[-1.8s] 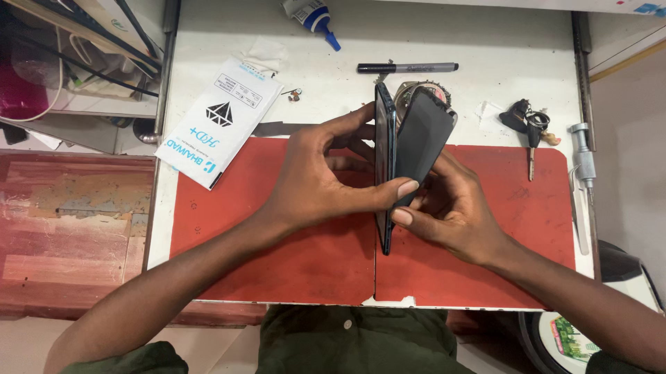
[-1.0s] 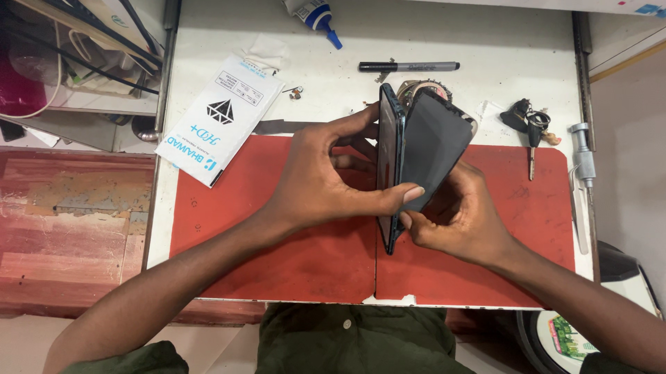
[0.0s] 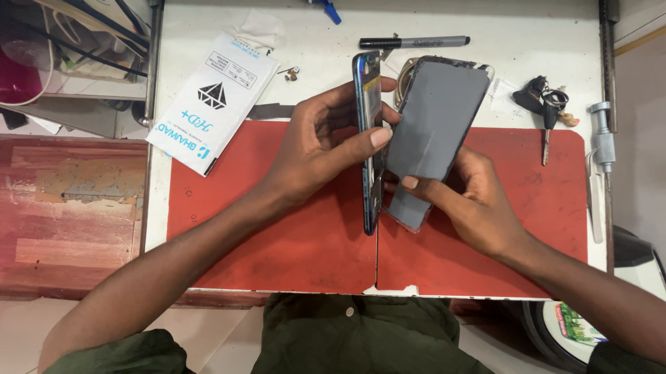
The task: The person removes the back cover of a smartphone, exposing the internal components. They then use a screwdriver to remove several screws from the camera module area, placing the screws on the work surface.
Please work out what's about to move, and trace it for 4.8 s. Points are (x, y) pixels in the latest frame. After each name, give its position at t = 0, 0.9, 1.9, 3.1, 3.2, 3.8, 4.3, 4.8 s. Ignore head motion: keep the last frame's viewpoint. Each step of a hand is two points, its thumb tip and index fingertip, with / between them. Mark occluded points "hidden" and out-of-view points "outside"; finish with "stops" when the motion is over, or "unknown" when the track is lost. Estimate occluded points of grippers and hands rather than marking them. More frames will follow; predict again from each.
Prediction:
teal smartphone body: (368, 143) (419, 145) (387, 136) (370, 138) (376, 148) (347, 151) (373, 196) (344, 148)
gray phone back cover: (433, 140) (454, 133) (453, 123) (523, 91) (530, 91) (539, 84) (563, 77) (623, 61)
left hand: (384, 140)/(392, 87) (426, 207)/(388, 88) (387, 147)/(390, 81) (381, 196)/(354, 96) (390, 212)/(355, 115) (362, 216)/(362, 103) (392, 257)/(347, 188) (377, 198)/(319, 60)
right hand: (413, 182)/(403, 160) (420, 173)/(419, 186) (406, 169)/(396, 141) (453, 123)/(439, 118) (455, 119)/(439, 116) (490, 97)/(463, 94) (511, 88)/(485, 82) (578, 71)/(542, 55)

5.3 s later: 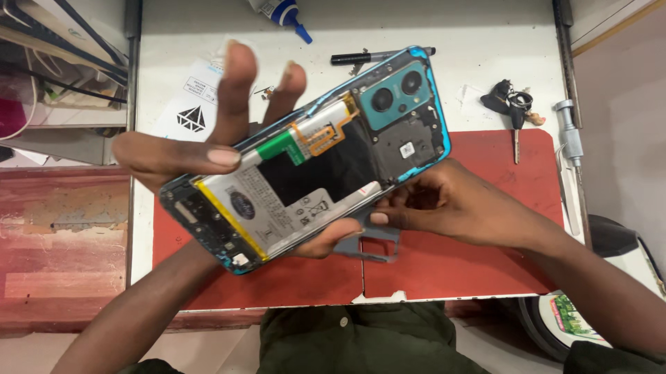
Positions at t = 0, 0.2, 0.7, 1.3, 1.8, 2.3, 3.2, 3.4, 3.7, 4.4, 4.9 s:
teal smartphone body: (310, 164) (321, 165) (342, 192) (377, 237) (374, 230) (385, 224) (387, 226) (387, 226) (387, 226) (387, 226) (386, 220)
gray phone back cover: (369, 237) (372, 258) (275, 260) (280, 232) stops
silver precision screwdriver: (571, 143) (571, 143) (571, 143) (571, 143) (571, 143) (571, 143) (571, 143) (571, 143) (568, 139) (561, 142) (439, 135)
left hand: (353, 230)/(226, 63) (371, 228)/(277, 85) (349, 236)/(366, 129) (378, 285)/(381, 277) (385, 282)/(390, 245) outside/(342, 364) (375, 371)/(371, 350) (375, 369)/(375, 349) (392, 344)/(415, 353) (370, 317)/(426, 285) (395, 297)/(437, 275)
right hand: (383, 222)/(377, 213) (387, 202)/(366, 189) (371, 168)/(365, 153) (421, 200)/(397, 184) (407, 191)/(399, 191) (417, 192)/(444, 187) (587, 162)/(600, 161) (585, 157)/(599, 149) (573, 132)/(587, 123) (580, 127)/(572, 116) (450, 151)/(490, 79)

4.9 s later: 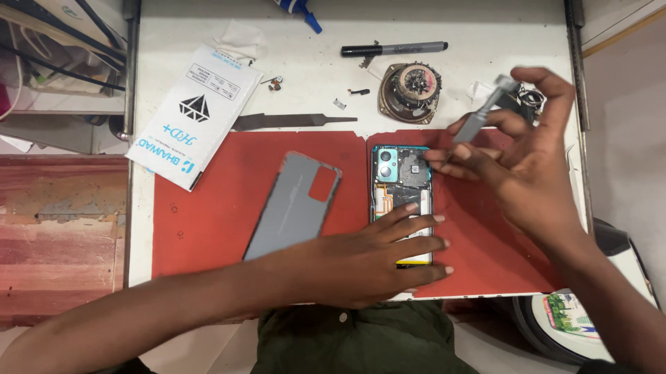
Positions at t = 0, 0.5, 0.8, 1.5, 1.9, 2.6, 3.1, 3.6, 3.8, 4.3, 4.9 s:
teal smartphone body: (402, 213) (403, 215) (403, 220) (400, 223) (399, 223) (397, 221) (395, 222) (389, 223) stops
silver precision screwdriver: (473, 123) (455, 119) (454, 116) (461, 117) (465, 116) (463, 129) (455, 130) (430, 138) (425, 139) stops
left hand: (402, 293)/(446, 272) (407, 278)/(438, 254) (413, 291)/(434, 267) (385, 219)/(397, 178) (378, 228)/(392, 169) (359, 224)/(382, 181) (358, 219)/(367, 179) (363, 214)/(382, 150) (364, 217)/(386, 146) (359, 215)/(387, 163) (359, 217)/(396, 161)
right hand: (464, 148)/(506, 78) (447, 134)/(463, 67) (444, 137)/(456, 73) (447, 133)/(474, 67) (451, 132)/(487, 70) (453, 145)/(493, 89) (446, 144)/(484, 87) (438, 144)/(468, 87) (438, 145)/(467, 84) (437, 143)/(466, 85) (435, 144)/(462, 93)

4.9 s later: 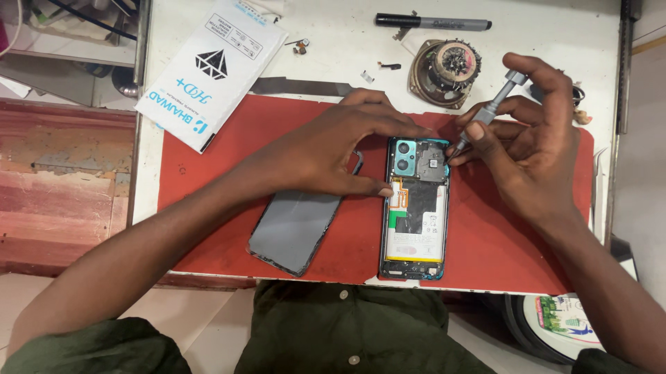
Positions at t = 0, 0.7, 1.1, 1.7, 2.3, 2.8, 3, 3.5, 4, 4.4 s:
gray phone back cover: (299, 220) (299, 220) (299, 220) (299, 220) (299, 220) (320, 193) (332, 192) (323, 224) stops
silver precision screwdriver: (485, 116) (484, 112) (498, 110) (479, 129) (475, 154) (477, 161) (475, 173) (480, 175) stops
left hand: (381, 195)/(430, 138) (383, 198)/(429, 134) (387, 200)/(433, 132) (391, 206)/(429, 133) (339, 237)/(379, 152) (347, 219)/(340, 156) (362, 218)/(338, 138) (394, 202)/(396, 178) (450, 193)/(456, 152) (453, 200)/(452, 155)
right hand: (474, 124)/(515, 70) (476, 120)/(515, 55) (484, 120)/(533, 57) (468, 143)/(498, 74) (459, 171)/(485, 130) (504, 154)/(504, 137) (496, 159)/(502, 150) (499, 166)/(508, 160) (492, 166)/(514, 155) (512, 157)/(515, 156)

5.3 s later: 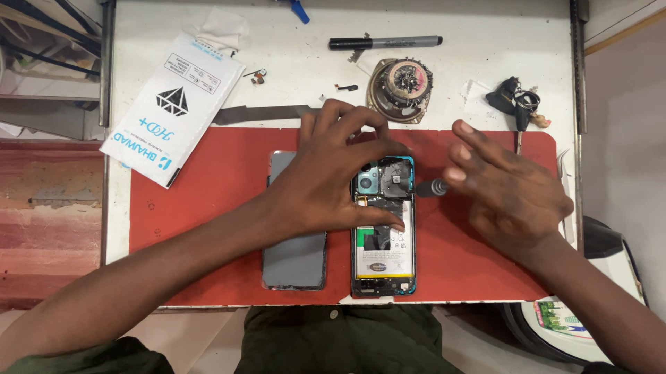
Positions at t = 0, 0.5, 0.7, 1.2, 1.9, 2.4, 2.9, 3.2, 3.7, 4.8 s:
teal smartphone body: (384, 226) (384, 222) (380, 228) (370, 225) (371, 225) (376, 225) stops
silver precision screwdriver: (434, 188) (442, 161) (441, 144) (407, 152) (384, 181) (384, 186) (388, 184) (389, 187) (389, 185) (398, 173)
left hand: (392, 232)/(399, 159) (399, 206)/(392, 184) (364, 208)/(362, 196) (286, 262)/(267, 251) (338, 204)/(332, 186) (358, 200)/(364, 171) (365, 204)/(377, 189) (367, 203)/(377, 188) (366, 203)/(378, 189) (372, 202)/(375, 185)
right hand: (470, 174)/(454, 161) (446, 171)/(489, 111) (440, 157)/(487, 91) (407, 168)/(428, 101) (378, 193)/(383, 161) (408, 173)/(392, 168) (410, 174)/(395, 173) (409, 176)/(397, 169) (413, 169)/(404, 161) (406, 183)/(411, 144)

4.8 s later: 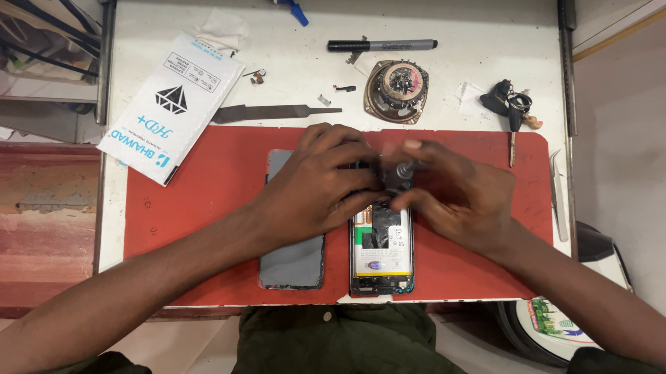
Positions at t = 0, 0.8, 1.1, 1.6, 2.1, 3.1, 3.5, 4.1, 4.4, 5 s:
silver precision screwdriver: (402, 173) (425, 150) (422, 151) (396, 162) (377, 158) (362, 170) (362, 179) (365, 167) (371, 165) (358, 185)
left hand: (375, 203)/(377, 186) (297, 254)/(298, 235) (298, 258)/(288, 229) (327, 203)/(324, 192) (340, 201)/(338, 188) (337, 198)/(333, 183) (338, 200)/(337, 184) (344, 204)/(334, 190) (343, 204)/(334, 190) (338, 200)/(338, 184)
right hand: (409, 183)/(416, 144) (422, 162)/(456, 102) (417, 165)/(448, 105) (396, 173)/(418, 111) (376, 174)/(385, 110) (356, 193)/(353, 152) (378, 183)/(354, 162) (379, 174)/(363, 137) (384, 170)/(370, 131) (368, 191)/(353, 174)

